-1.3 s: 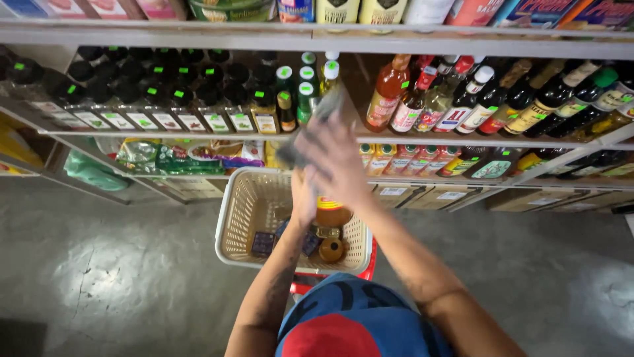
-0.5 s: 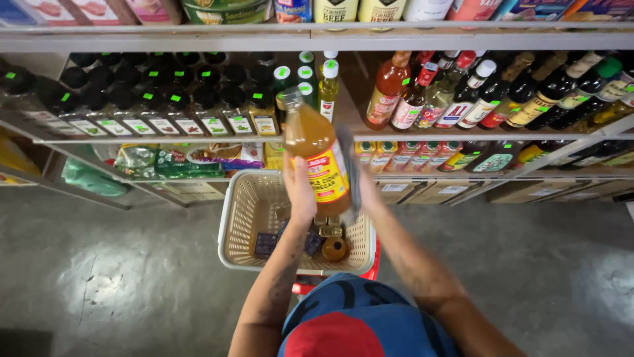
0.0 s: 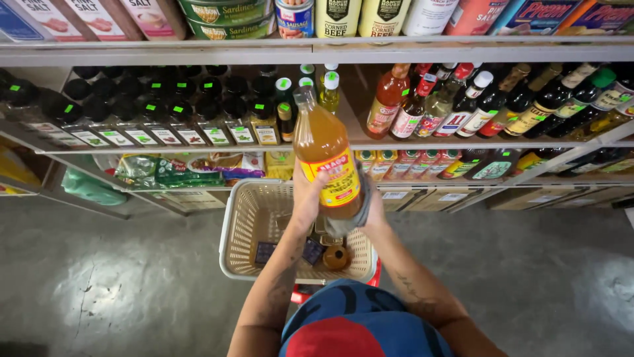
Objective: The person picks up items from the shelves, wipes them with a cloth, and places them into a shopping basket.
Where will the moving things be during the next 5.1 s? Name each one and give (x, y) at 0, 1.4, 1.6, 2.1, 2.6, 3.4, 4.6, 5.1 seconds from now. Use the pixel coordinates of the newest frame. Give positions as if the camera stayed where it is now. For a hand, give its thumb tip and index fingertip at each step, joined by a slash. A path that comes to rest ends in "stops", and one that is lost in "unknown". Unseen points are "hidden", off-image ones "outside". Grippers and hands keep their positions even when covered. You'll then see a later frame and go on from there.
apple cider vinegar bottle: (328, 161) (307, 148) (314, 159) (340, 191) (335, 188) (342, 186) (345, 163) (352, 188)
gray cloth: (355, 210) (350, 188) (357, 176) (331, 124) (325, 111) (358, 130) (371, 200) (351, 121)
left hand: (332, 176)/(312, 147) (284, 155)/(292, 149) (282, 156)/(300, 152) (335, 180)/(332, 165) (343, 185)/(325, 171) (320, 168)/(334, 171) (330, 163)/(325, 140) (336, 182)/(340, 174)
right hand: (365, 169)/(347, 164) (374, 165)/(354, 160) (354, 149)/(344, 151) (309, 142)/(305, 120) (312, 145)/(310, 132) (391, 121)/(394, 116) (377, 175)/(365, 170) (356, 141)/(352, 122)

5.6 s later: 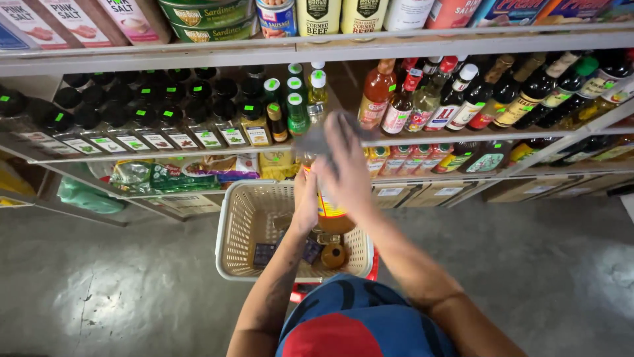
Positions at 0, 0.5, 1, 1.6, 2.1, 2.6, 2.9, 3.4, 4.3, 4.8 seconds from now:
apple cider vinegar bottle: (329, 190) (316, 155) (311, 157) (338, 197) (344, 187) (301, 144) (307, 157) (326, 161) (389, 164) (358, 124)
gray cloth: (327, 139) (339, 216) (363, 179) (350, 126) (358, 122) (337, 191) (353, 193) (358, 206) hidden hidden
left hand: (312, 165)/(321, 161) (303, 165)/(296, 143) (301, 155)/(294, 148) (316, 168)/(351, 173) (353, 182)/(335, 163) (292, 154)/(292, 138) (287, 176)/(295, 149) (346, 195)/(292, 140) (394, 188)/(389, 135) (358, 140)/(336, 111)
right hand: (318, 157)/(322, 123) (355, 163)/(338, 161) (353, 185)/(354, 181) (335, 118)/(332, 118) (335, 108)/(343, 113) (313, 202)/(336, 162) (348, 147)/(340, 145) (375, 172)/(359, 166) (363, 168)/(374, 150) (356, 142)/(371, 109)

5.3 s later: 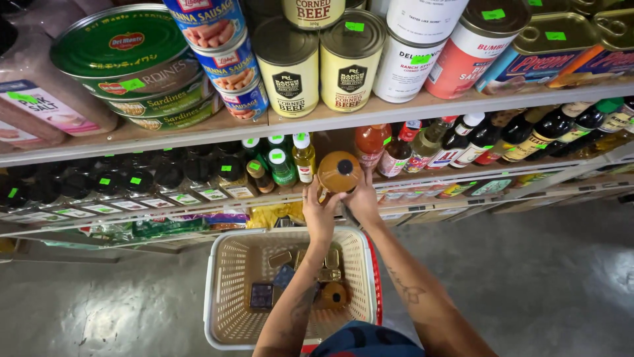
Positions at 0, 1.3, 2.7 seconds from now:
apple cider vinegar bottle: (338, 173) (336, 153) (330, 150)
left hand: (345, 195)/(316, 174) (347, 193)/(331, 177) (341, 171)/(329, 162)
right hand: (335, 192)/(353, 164) (339, 185)/(350, 179) (341, 185)/(339, 180)

